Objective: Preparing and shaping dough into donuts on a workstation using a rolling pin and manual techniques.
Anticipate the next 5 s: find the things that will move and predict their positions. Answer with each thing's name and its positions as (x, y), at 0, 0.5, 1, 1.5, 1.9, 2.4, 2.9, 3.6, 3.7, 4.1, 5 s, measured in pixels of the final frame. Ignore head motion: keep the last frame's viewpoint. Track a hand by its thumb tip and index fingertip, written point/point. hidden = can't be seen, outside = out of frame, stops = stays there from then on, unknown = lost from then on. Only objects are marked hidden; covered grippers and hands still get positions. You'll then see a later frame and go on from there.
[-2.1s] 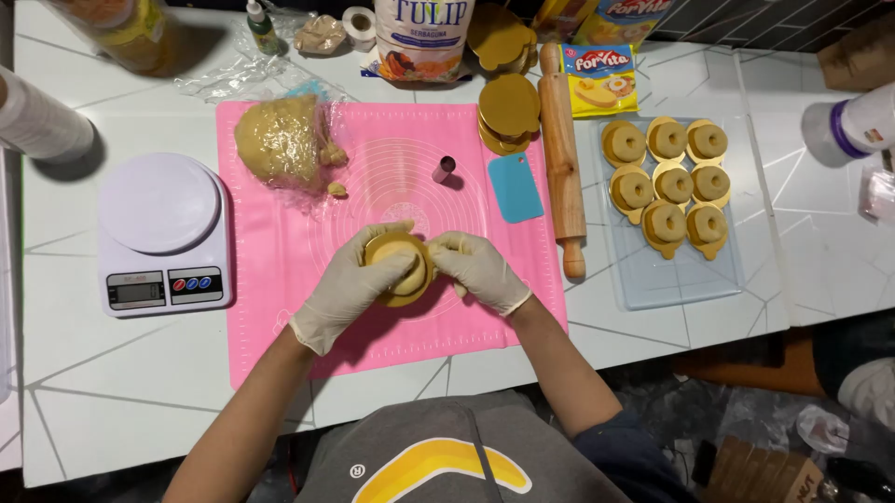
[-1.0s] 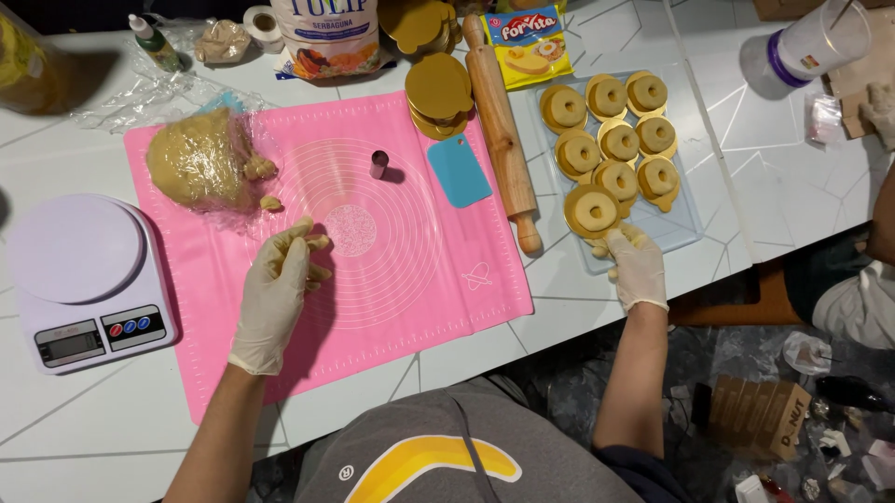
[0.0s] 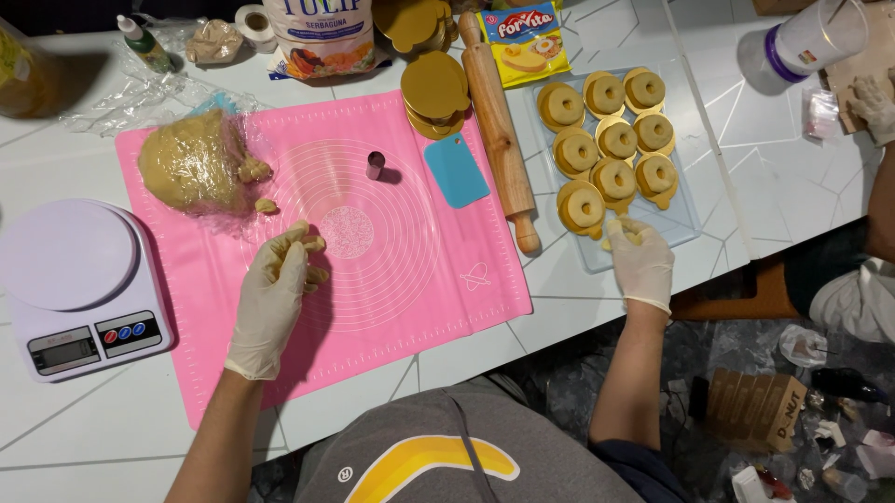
clear plastic wrap: (207, 166) (207, 166) (207, 166) (207, 166) (207, 166) (207, 166) (207, 166) (195, 140) (191, 142) (192, 159) (192, 159)
small dough scraps: (259, 184) (259, 184) (259, 184) (249, 181) (284, 162) (284, 179) (286, 179) (271, 176) (268, 178) (251, 170) (350, 234)
left hand: (300, 243)/(301, 225) (296, 243)/(297, 226) (239, 216)/(229, 206) (270, 231)/(248, 231) (252, 212)/(248, 228) (233, 202)/(208, 201) (205, 211)/(218, 173) (171, 131)/(169, 141) (148, 135)/(138, 136) (127, 191)/(15, 154) (199, 214)/(188, 233)
right hand: (602, 223)/(617, 221) (620, 210)/(636, 206) (517, 222)/(519, 210) (250, 212)/(247, 201) (277, 164)/(271, 144) (271, 187)/(271, 164) (273, 160)/(268, 162) (257, 188)/(256, 159) (263, 189)/(251, 140) (240, 177)/(230, 152) (260, 148)/(218, 80)

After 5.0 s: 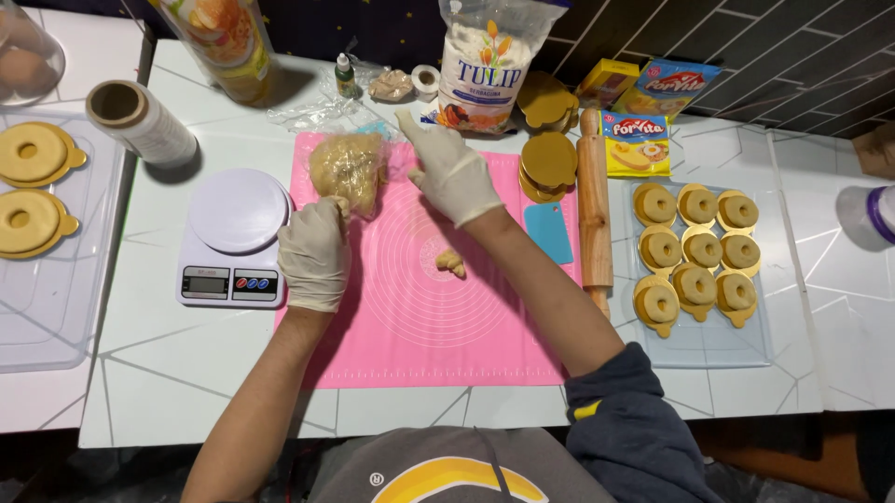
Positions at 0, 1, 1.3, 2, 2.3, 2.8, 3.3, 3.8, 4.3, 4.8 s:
clear plastic wrap: (359, 168) (342, 154) (352, 164) (355, 163) (361, 160) (359, 161) (358, 164) (361, 160) stops
left hand: (346, 210)/(333, 223) (339, 207)/(335, 212) (368, 232)/(357, 238) (325, 131)/(326, 83) (331, 137)/(323, 145) (381, 251)/(376, 194) (359, 206)/(358, 212) (361, 204)/(351, 185) (391, 206)/(382, 180) (360, 181)/(355, 190)
right hand: (410, 173)/(402, 117) (352, 109)/(354, 102) (374, 134)/(374, 129) (380, 141)/(383, 138) (396, 128)/(402, 121) (400, 164)/(385, 118) (386, 148)/(390, 136) (389, 115)/(394, 123) (402, 141)/(369, 107) (383, 120)/(386, 123)

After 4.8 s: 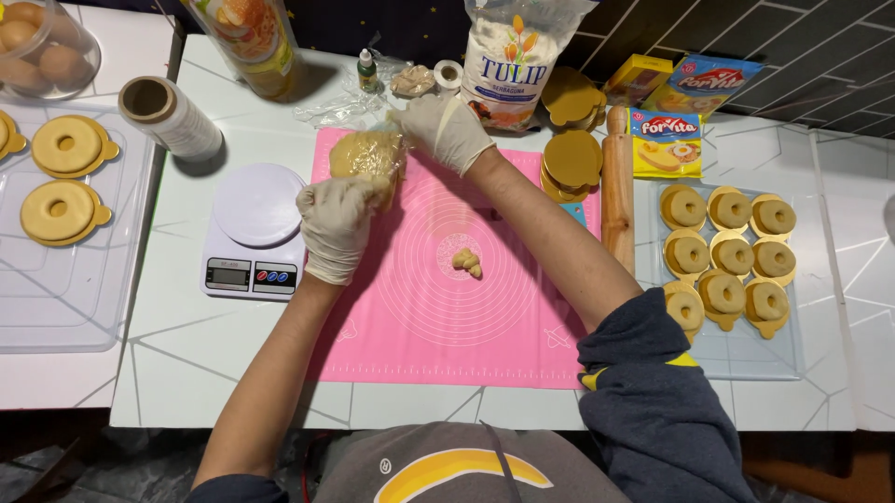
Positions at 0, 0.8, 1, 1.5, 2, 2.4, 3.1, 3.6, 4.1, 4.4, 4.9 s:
clear plastic wrap: (375, 155) (361, 153) (358, 142) (354, 150) (358, 148) (354, 144) (360, 163) stops
blue dough scraper: (575, 212) (575, 212) (575, 212) (575, 212) (575, 212) (575, 212) (575, 212) (560, 220) (566, 250) (460, 278) (369, 150)
left hand: (377, 181)/(372, 189) (339, 169)/(307, 141) (333, 173)/(305, 147) (322, 178)/(295, 150) (363, 200)/(344, 187) (378, 215)/(377, 182) (408, 254)/(421, 236) (429, 269)/(452, 261) (433, 265)/(452, 258) (467, 308)/(441, 251) (367, 166)/(359, 159)
right hand: (402, 118)/(404, 121) (392, 126)/(401, 132) (390, 120)/(389, 120) (423, 130)/(426, 90) (382, 140)/(387, 132) (376, 136)/(384, 126) (528, 258)/(593, 235) (539, 239)/(586, 227) (554, 232)/(583, 239) (460, 267)/(465, 288) (405, 320)/(383, 319)

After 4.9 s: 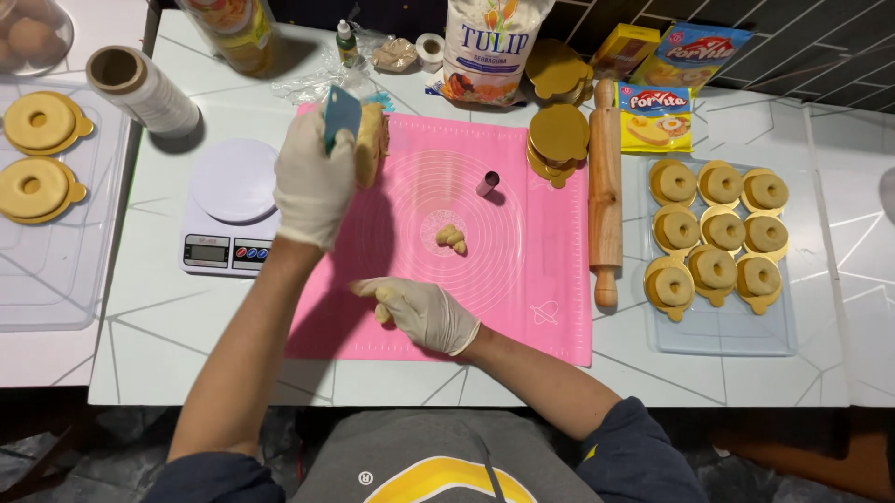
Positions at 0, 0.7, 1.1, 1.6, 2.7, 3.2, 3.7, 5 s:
blue dough scraper: (341, 117) (360, 83) hidden hidden (339, 85) (348, 114) hidden (349, 150)
left hand: (341, 135)/(332, 128) (349, 87)/(344, 84) (371, 174)/(364, 146) (368, 113)/(368, 116) (327, 72)/(320, 93) (340, 121)/(338, 124) (359, 144)/(371, 125) (351, 125)/(338, 141)
right hand: (380, 291)/(359, 291) (391, 288)/(362, 273) (388, 289)/(364, 274) (387, 286)/(365, 273) (386, 279)/(361, 264) stops

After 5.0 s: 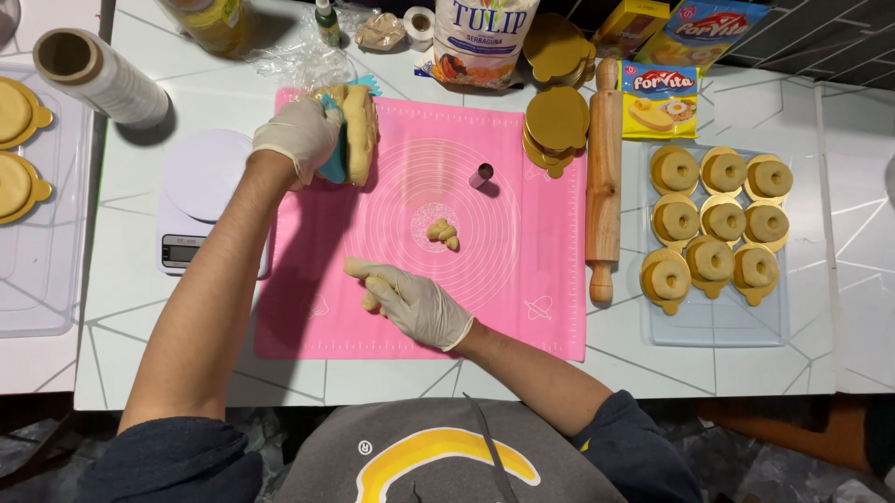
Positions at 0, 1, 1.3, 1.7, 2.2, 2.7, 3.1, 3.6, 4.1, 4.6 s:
blue dough scraper: (333, 142) (333, 136) (338, 127) (338, 119) (330, 133) (320, 148) (414, 217) (332, 70) hidden hidden
left hand: (334, 115)/(322, 131) (326, 145)/(320, 150) (338, 145)/(334, 145) (345, 148)/(338, 136) (350, 138)/(347, 140) (311, 126)/(316, 139) (435, 256)/(424, 226) (331, 79)/(333, 98) (340, 84)/(338, 80) (353, 97)/(357, 93)
right hand: (370, 284)/(348, 270) (371, 284)/(353, 271) (373, 284)/(354, 270) (371, 284)/(349, 269) (372, 282)/(350, 267) (382, 269)/(362, 256) (375, 267)/(383, 244) (384, 280)/(380, 228) stops

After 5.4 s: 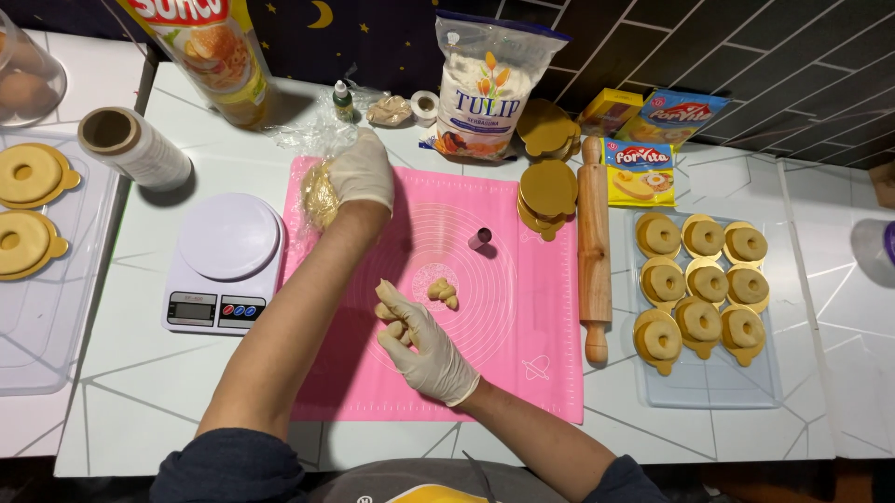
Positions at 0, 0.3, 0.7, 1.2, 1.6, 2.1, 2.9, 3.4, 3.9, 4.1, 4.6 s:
blue dough scraper: hidden hidden (362, 161) (430, 264) (506, 291) (513, 296) (516, 286) stops
long dough piece: (373, 210) (373, 210) (373, 210) (373, 210) (373, 210) (373, 210) (396, 201) (442, 301) (442, 296) (441, 291) (435, 299)
left hand: (378, 159)/(376, 160) (378, 165)/(365, 164) (349, 134)/(348, 150) (418, 256)/(425, 253) (299, 201)/(267, 193) (328, 206)/(279, 161) (392, 224)/(379, 183) (444, 349)/(433, 256) (428, 289)/(417, 297) (416, 320)/(426, 270) (417, 302)/(413, 301)
right hand: (384, 335)/(383, 284) (383, 335)/(383, 285) (387, 331)/(388, 283) (422, 301)/(429, 264) (507, 294)/(527, 266) (503, 311)/(545, 272) (423, 304)/(427, 277) (447, 327)/(461, 283) (452, 304)/(444, 263) (453, 300)/(444, 265) (414, 325)/(422, 263)

